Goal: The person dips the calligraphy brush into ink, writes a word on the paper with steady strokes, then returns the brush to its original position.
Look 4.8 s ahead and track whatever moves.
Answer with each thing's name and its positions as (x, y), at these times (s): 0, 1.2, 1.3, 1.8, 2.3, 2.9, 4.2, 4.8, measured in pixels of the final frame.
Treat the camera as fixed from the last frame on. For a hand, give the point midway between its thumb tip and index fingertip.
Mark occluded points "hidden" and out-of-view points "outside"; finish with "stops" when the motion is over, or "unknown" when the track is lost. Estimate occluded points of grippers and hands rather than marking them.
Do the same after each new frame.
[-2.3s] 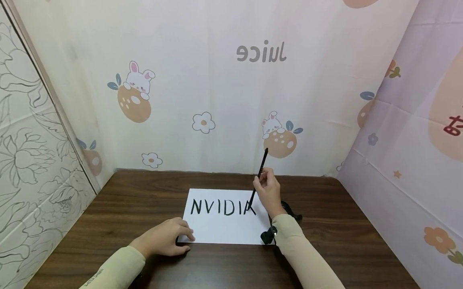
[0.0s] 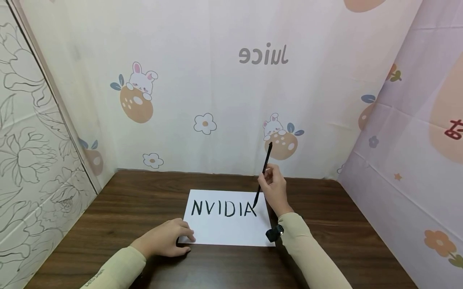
black calligraphy brush: (262, 177) (282, 171) (284, 172) (293, 186) (299, 200) (299, 212) stops
right hand: (270, 172) (289, 167) (291, 167) (301, 174) (307, 188) (307, 198) stops

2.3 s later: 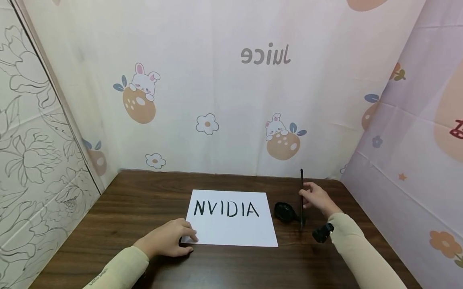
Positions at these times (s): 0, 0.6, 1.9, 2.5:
black calligraphy brush: (302, 201) (302, 212) stops
right hand: (310, 189) (310, 199) stops

